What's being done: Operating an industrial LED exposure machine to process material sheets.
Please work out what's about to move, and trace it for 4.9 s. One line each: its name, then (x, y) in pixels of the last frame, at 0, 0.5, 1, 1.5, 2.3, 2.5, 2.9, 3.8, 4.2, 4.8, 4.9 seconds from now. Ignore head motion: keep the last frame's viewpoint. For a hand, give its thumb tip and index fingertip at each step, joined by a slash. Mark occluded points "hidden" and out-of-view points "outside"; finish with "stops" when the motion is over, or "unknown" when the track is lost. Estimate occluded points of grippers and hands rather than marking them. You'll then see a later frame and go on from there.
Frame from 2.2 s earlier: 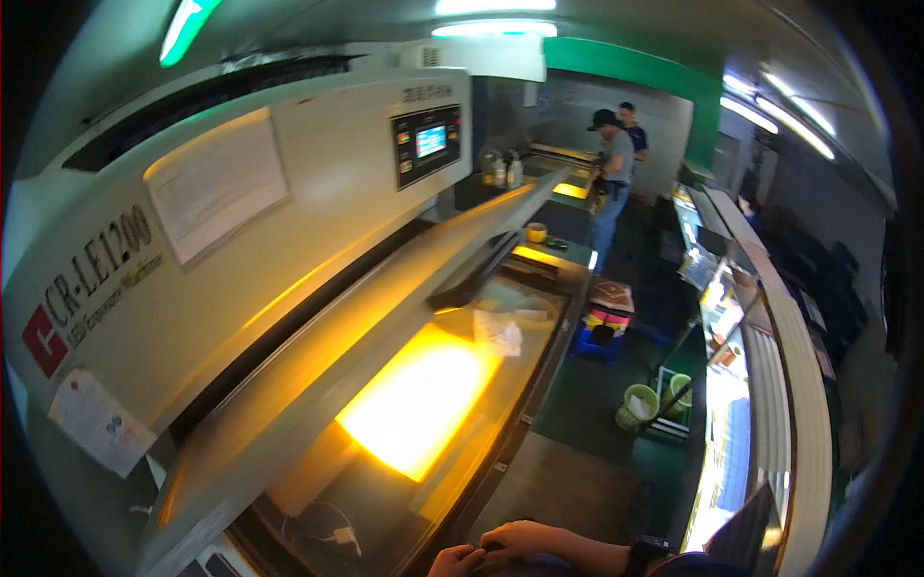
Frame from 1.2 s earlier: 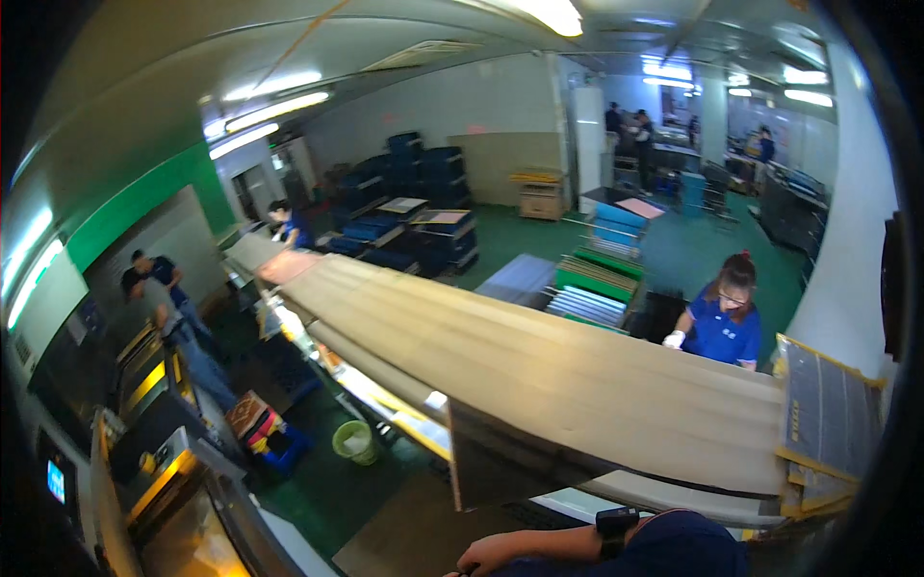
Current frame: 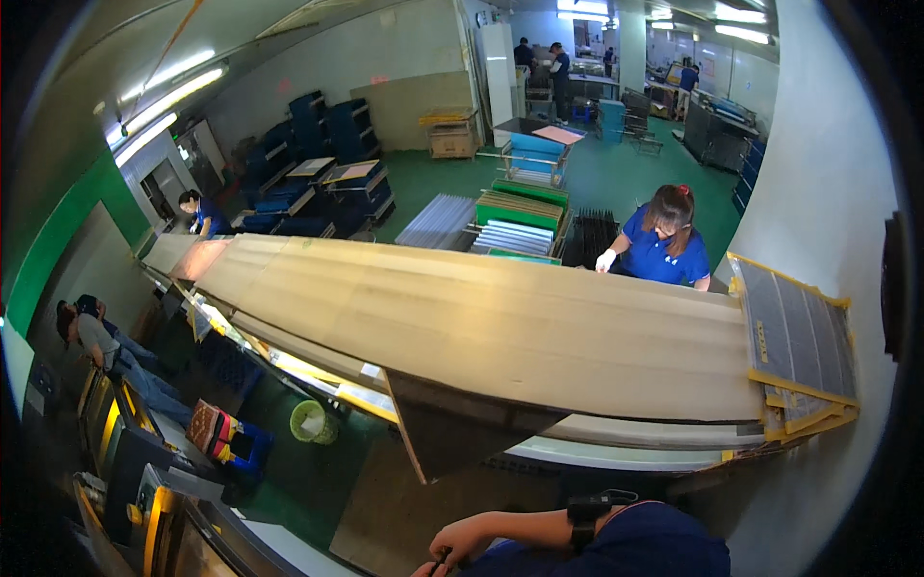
dark rectangular sheet: hidden hidden hidden hidden (551, 328) (550, 326) (319, 490) outside outside hidden hidden
exposure machine lid with clear film and black handle: (92, 527) (92, 527) (92, 527) (92, 527) (92, 527) (92, 527) (92, 527) (92, 527) hidden outside outside
left hand: (443, 564)/(447, 568) outside outside outside outside outside outside outside outside outside outside
right hand: (448, 569)/(445, 562) outside/(428, 575) outside outside (458, 445)/(447, 427) (489, 385)/(477, 384) (458, 551)/(454, 555) outside unknown

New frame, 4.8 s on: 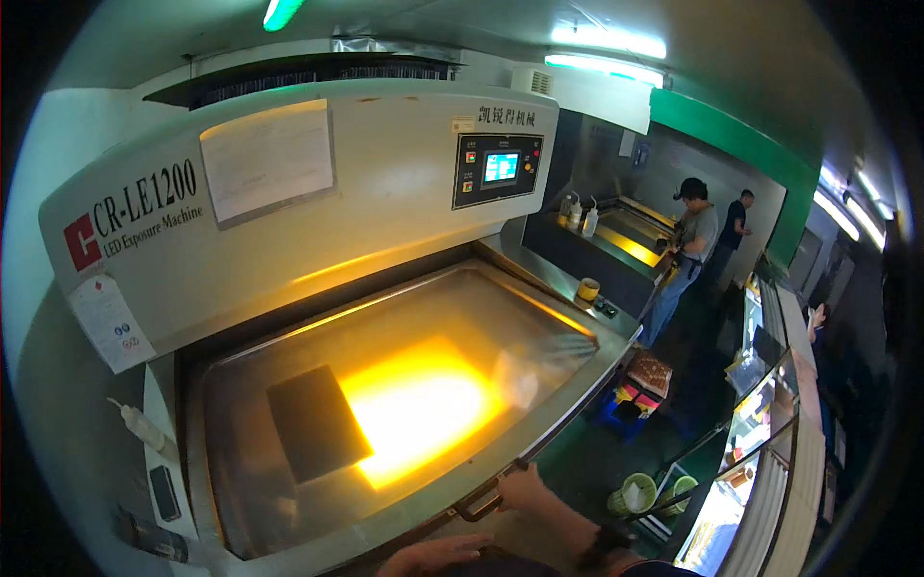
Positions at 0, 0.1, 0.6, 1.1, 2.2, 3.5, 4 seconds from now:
exposure machine lid with clear film and black handle: (397, 397) (403, 396) (397, 396) (395, 403) (394, 416) stops
long yellowish squeegee: hidden hidden hidden hidden hidden (377, 501) (301, 359)
left hand: (468, 549)/(475, 528) (458, 531)/(462, 510) (380, 508)/(363, 484) (393, 509)/(359, 484) (412, 510)/(350, 484) (339, 547)/(326, 532) (270, 402)/(272, 390)
right hand: (500, 509)/(505, 493) (499, 518)/(504, 506) (501, 528)/(504, 518) (521, 512)/(522, 510) (498, 511)/(494, 509) (428, 503)/(407, 491) (354, 379)/(335, 371)

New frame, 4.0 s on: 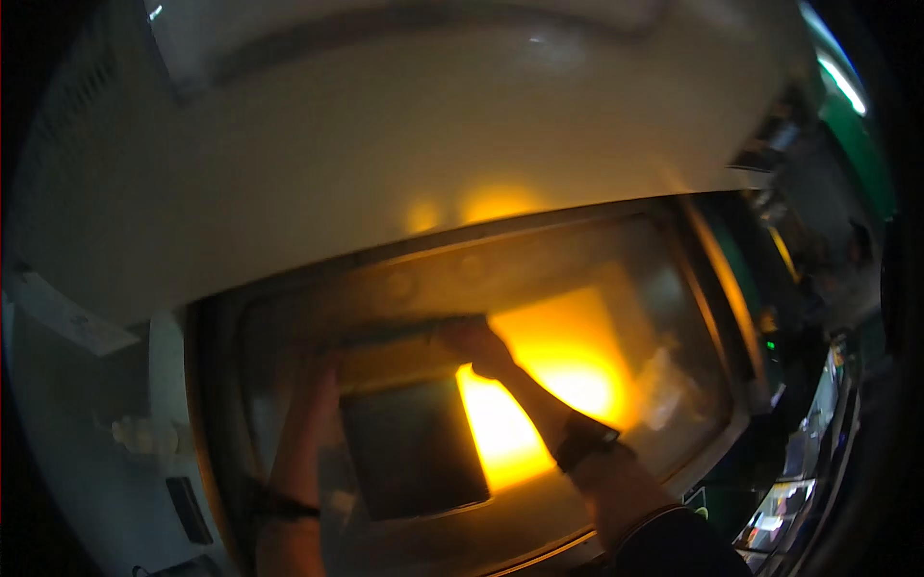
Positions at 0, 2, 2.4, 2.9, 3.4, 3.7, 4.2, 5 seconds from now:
long yellowish squeegee: (404, 332) (482, 526) (524, 506) (552, 488) (509, 537) (405, 454) (454, 368) (567, 499)
left hand: (338, 372)/(342, 348) (423, 561)/(423, 538) outside/(471, 551) (505, 560)/(510, 531) outside/(450, 557) (347, 495)/(341, 475) (404, 421)/(400, 397) (512, 567)/(514, 538)
right hand: (475, 348)/(450, 332) (540, 518)/(521, 503) (657, 435)/(654, 418) (747, 365)/(770, 352) (658, 488)/(666, 467) (588, 570)/(594, 559) outside (636, 562)/(632, 556)

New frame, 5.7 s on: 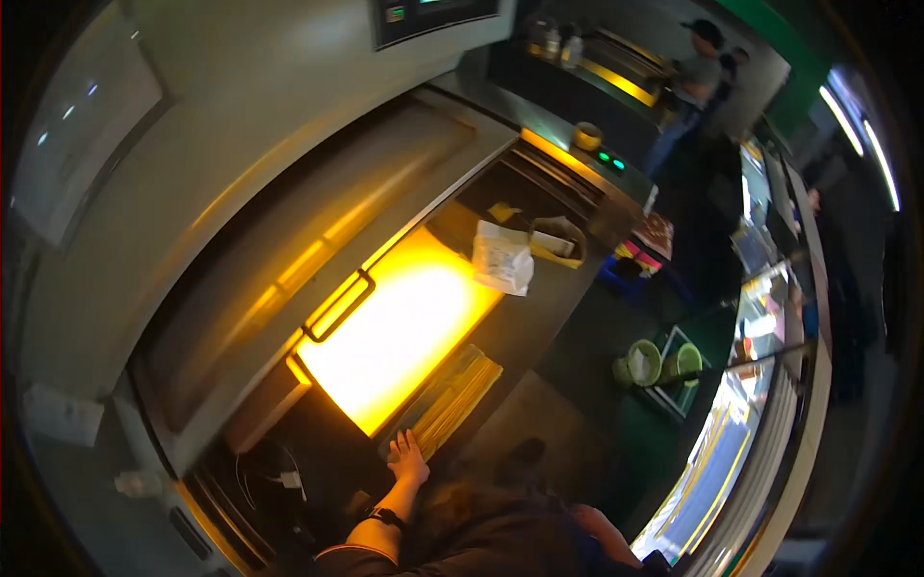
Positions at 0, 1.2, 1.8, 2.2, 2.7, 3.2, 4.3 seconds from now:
long yellowish squeegee: (450, 404) (490, 414) hidden hidden hidden hidden hidden
left hand: (421, 464)/(408, 433) (435, 425)/(443, 413) (477, 449)/(482, 435) (449, 416)/(464, 407) (471, 441)/(483, 433) (504, 498)/(514, 494) outside
right hand: (572, 517)/(569, 510) (552, 575)/(548, 568) (534, 565)/(533, 557) (527, 563)/(524, 560) (527, 567)/(524, 564) outside/(543, 573) outside/(532, 575)

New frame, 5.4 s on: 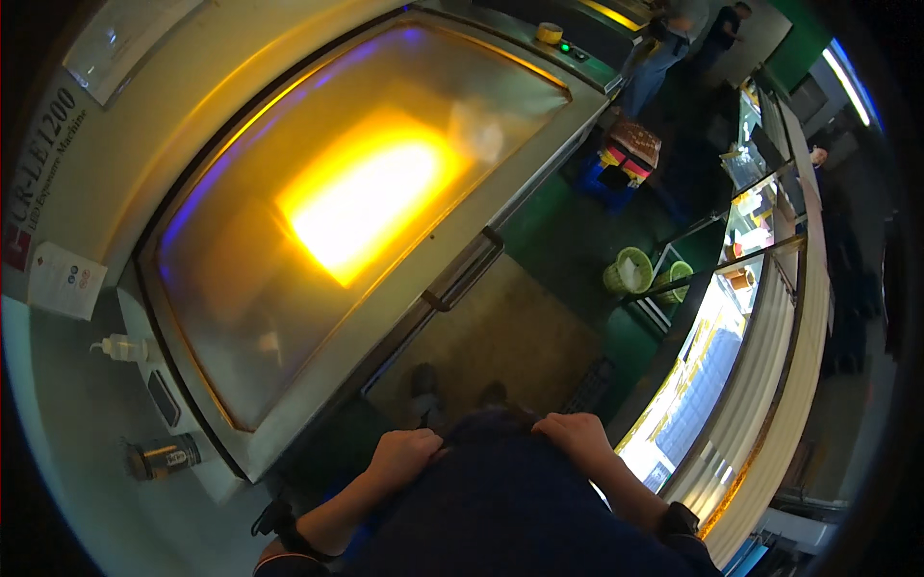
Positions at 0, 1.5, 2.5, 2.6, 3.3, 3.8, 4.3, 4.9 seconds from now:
left hand: (445, 454)/(433, 452) (377, 453)/(377, 447) (449, 470)/(449, 459) (453, 469)/(450, 459) (432, 451)/(437, 444) (481, 411)/(480, 405) (426, 362)/(436, 339) (420, 288)/(433, 295)
right hand: (550, 437)/(538, 431) (449, 429)/(425, 428) (486, 455)/(474, 448) (492, 455)/(481, 447) (504, 442)/(506, 434) (472, 410)/(461, 409) (461, 381)/(432, 385) (495, 429)/(481, 429)

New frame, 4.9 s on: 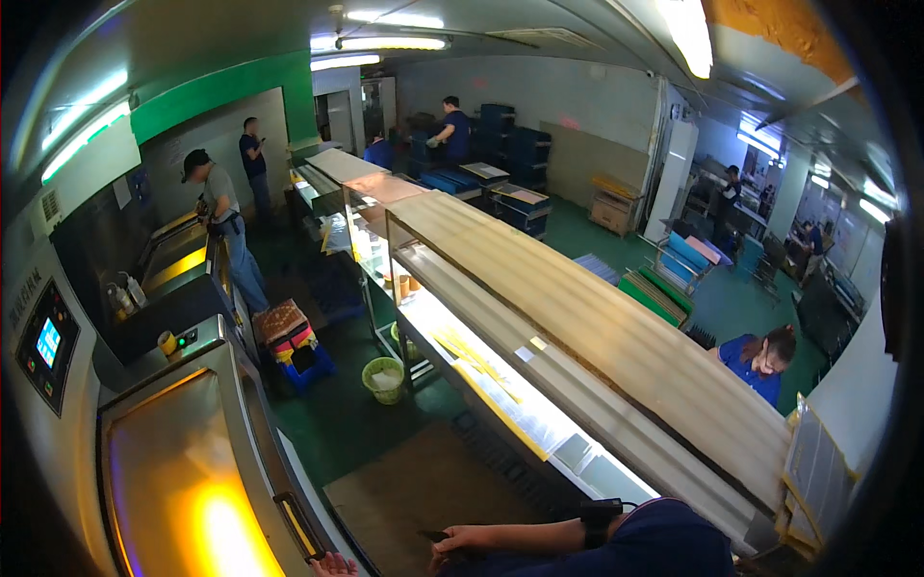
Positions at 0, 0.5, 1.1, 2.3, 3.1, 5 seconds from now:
left hand: (312, 562)/(322, 555) (332, 553)/(329, 549) (318, 549)/(328, 549) (298, 556)/(300, 543) (297, 554)/(300, 545) (287, 555)/(295, 547)
right hand: (433, 548)/(434, 557) (468, 540)/(468, 545) (482, 531)/(461, 534) (467, 536)/(462, 536) (469, 526)/(458, 512) (475, 512)/(469, 506)

